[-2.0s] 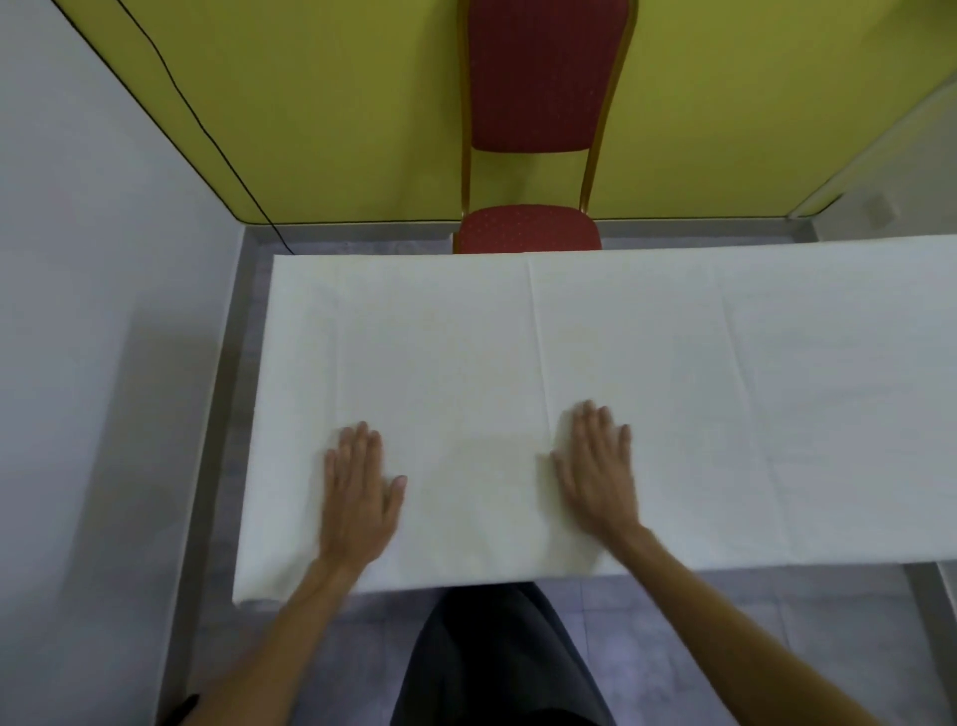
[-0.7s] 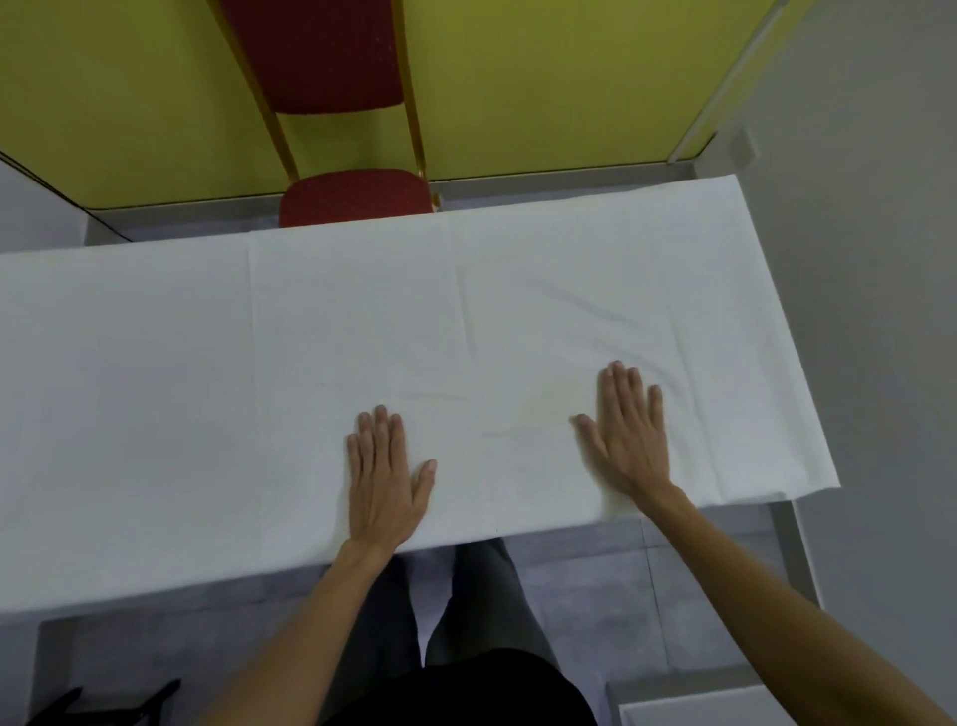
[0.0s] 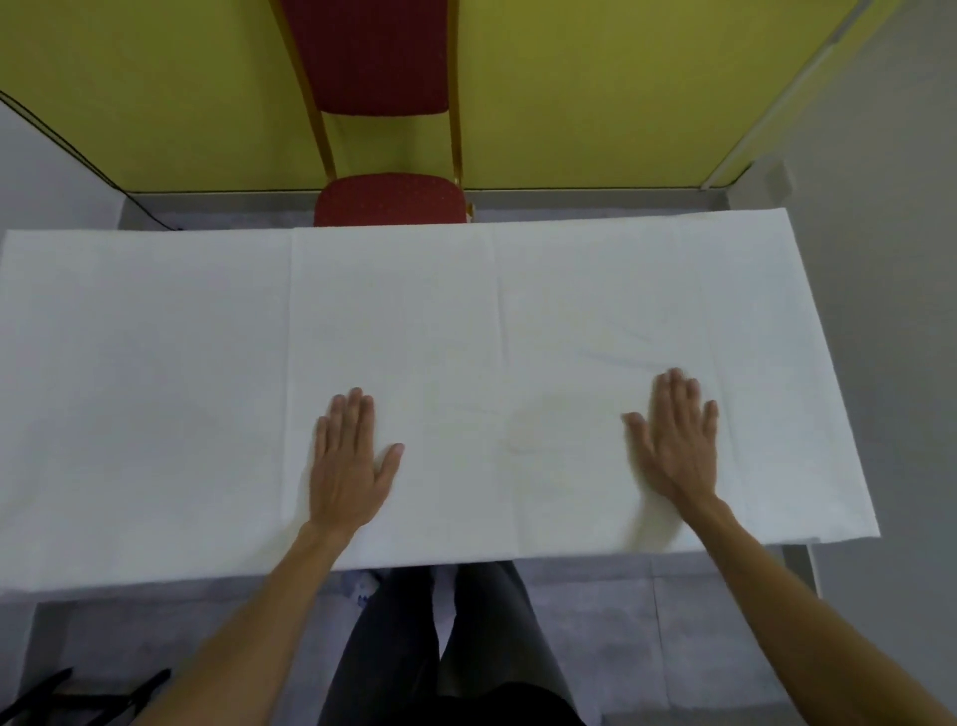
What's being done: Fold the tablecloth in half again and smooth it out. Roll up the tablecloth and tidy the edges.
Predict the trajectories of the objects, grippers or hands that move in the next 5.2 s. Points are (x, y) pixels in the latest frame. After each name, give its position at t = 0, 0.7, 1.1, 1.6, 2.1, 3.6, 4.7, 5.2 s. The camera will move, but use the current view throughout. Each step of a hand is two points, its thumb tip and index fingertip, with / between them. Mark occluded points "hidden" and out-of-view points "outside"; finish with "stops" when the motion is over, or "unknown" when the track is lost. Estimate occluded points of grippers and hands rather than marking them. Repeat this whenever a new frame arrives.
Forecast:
white tablecloth: (411, 389) (384, 396) (281, 401) (204, 402) (190, 419) (91, 452) (60, 464) (62, 456)
left hand: (393, 447)/(361, 404) (206, 494)/(187, 446) (71, 511)/(50, 466) outside outside outside outside outside
right hand: (635, 416)/(670, 382) (464, 444)/(502, 403) (189, 490)/(239, 438) (141, 497)/(187, 444) (128, 500)/(185, 446) outside outside outside

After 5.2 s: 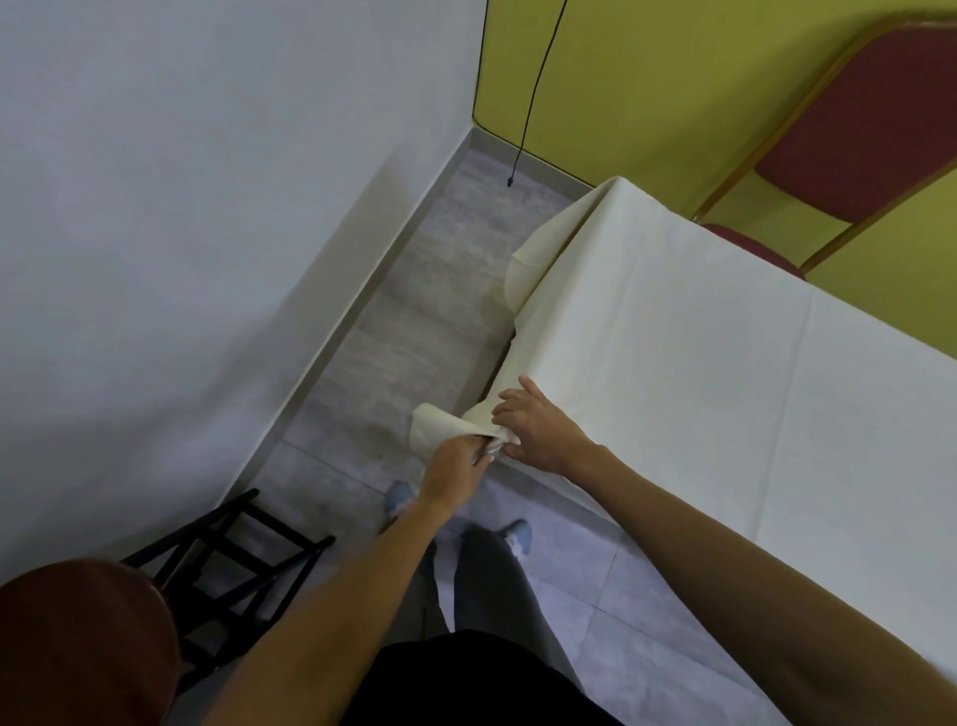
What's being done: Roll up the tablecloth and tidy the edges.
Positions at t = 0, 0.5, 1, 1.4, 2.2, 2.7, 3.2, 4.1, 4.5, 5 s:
white tablecloth: (770, 419) (772, 424) (779, 415) (773, 420) (776, 424) (763, 387) (717, 368) (785, 398) (795, 425) (819, 419)
left hand: (496, 455)/(493, 440) (484, 462)/(473, 456) (473, 455)/(467, 443) (464, 433)/(465, 438) (493, 412)/(494, 422) (522, 407)/(519, 415) (540, 419)/(506, 411) (556, 378)/(525, 369) (541, 364)/(522, 342) (569, 296)/(554, 274)
right hand: (501, 442)/(499, 421) (500, 442)/(496, 420) (502, 443)/(499, 430) (501, 439)/(499, 433) (498, 440)/(509, 398) (509, 385)/(510, 391) (504, 409)/(505, 407) (540, 333)/(545, 318) (552, 336)/(575, 318) (593, 289)/(619, 276)

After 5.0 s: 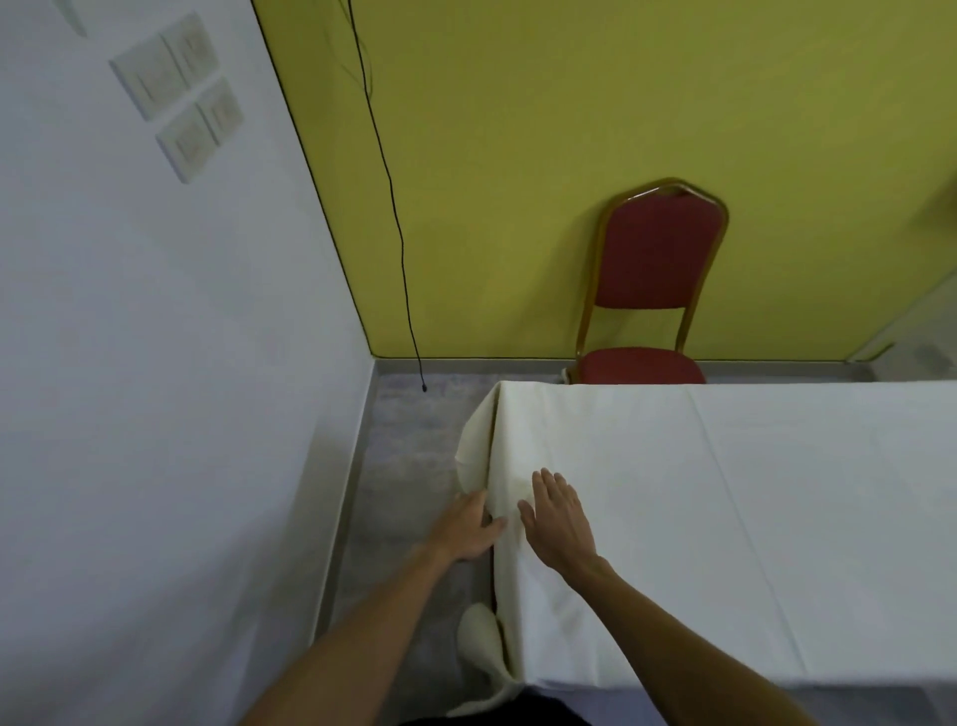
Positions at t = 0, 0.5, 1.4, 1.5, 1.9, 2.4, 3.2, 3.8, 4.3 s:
white tablecloth: (748, 524) (731, 511) (734, 456) (730, 459) (734, 439) (693, 441) (678, 424) (673, 426) (683, 428)
left hand: (508, 518)/(488, 498) (486, 454)/(475, 418) (522, 413)/(547, 396) (519, 394)/(536, 377) (555, 402)/(569, 379) (565, 386)/(555, 371) (495, 406)/(510, 392) (493, 395)/(497, 400) (461, 391)/(470, 391)
right hand: (524, 498)/(538, 471) (518, 450)/(536, 429) (528, 458)/(560, 458) (528, 458)/(560, 461) (558, 400)/(586, 401) (589, 373)/(595, 379) (544, 375)/(552, 375) (500, 385)/(526, 381) (494, 406)/(524, 378)

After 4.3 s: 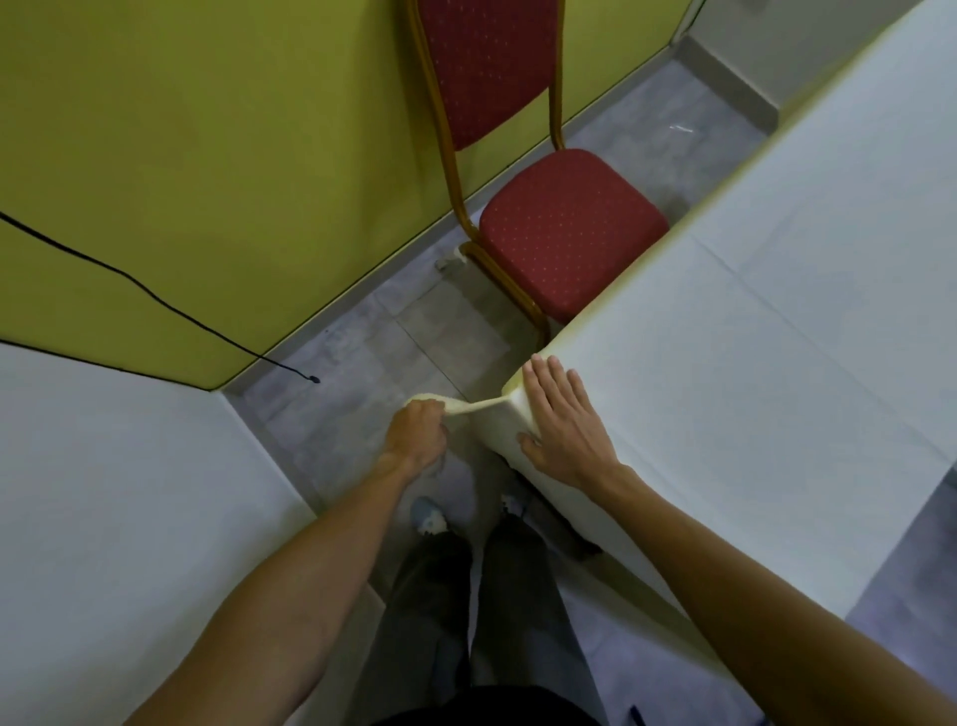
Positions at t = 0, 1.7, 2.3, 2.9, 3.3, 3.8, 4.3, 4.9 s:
white tablecloth: (800, 329) (796, 342) (838, 345) (852, 350) (885, 344) (910, 347) (892, 338) (875, 313)
left hand: (442, 427)/(445, 412) (530, 459)/(518, 424) (497, 414)/(510, 349) (519, 420)/(561, 366) (587, 463)/(594, 387) (641, 489)/(631, 420) (704, 469)/(702, 418) (633, 416)/(649, 360)
right hand: (518, 433)/(528, 369) (500, 421)/(532, 369) (516, 415)/(565, 369) (517, 415)/(573, 380) (583, 471)/(644, 424) (732, 562)/(792, 538) (704, 479)/(745, 455) (782, 534)/(831, 523)

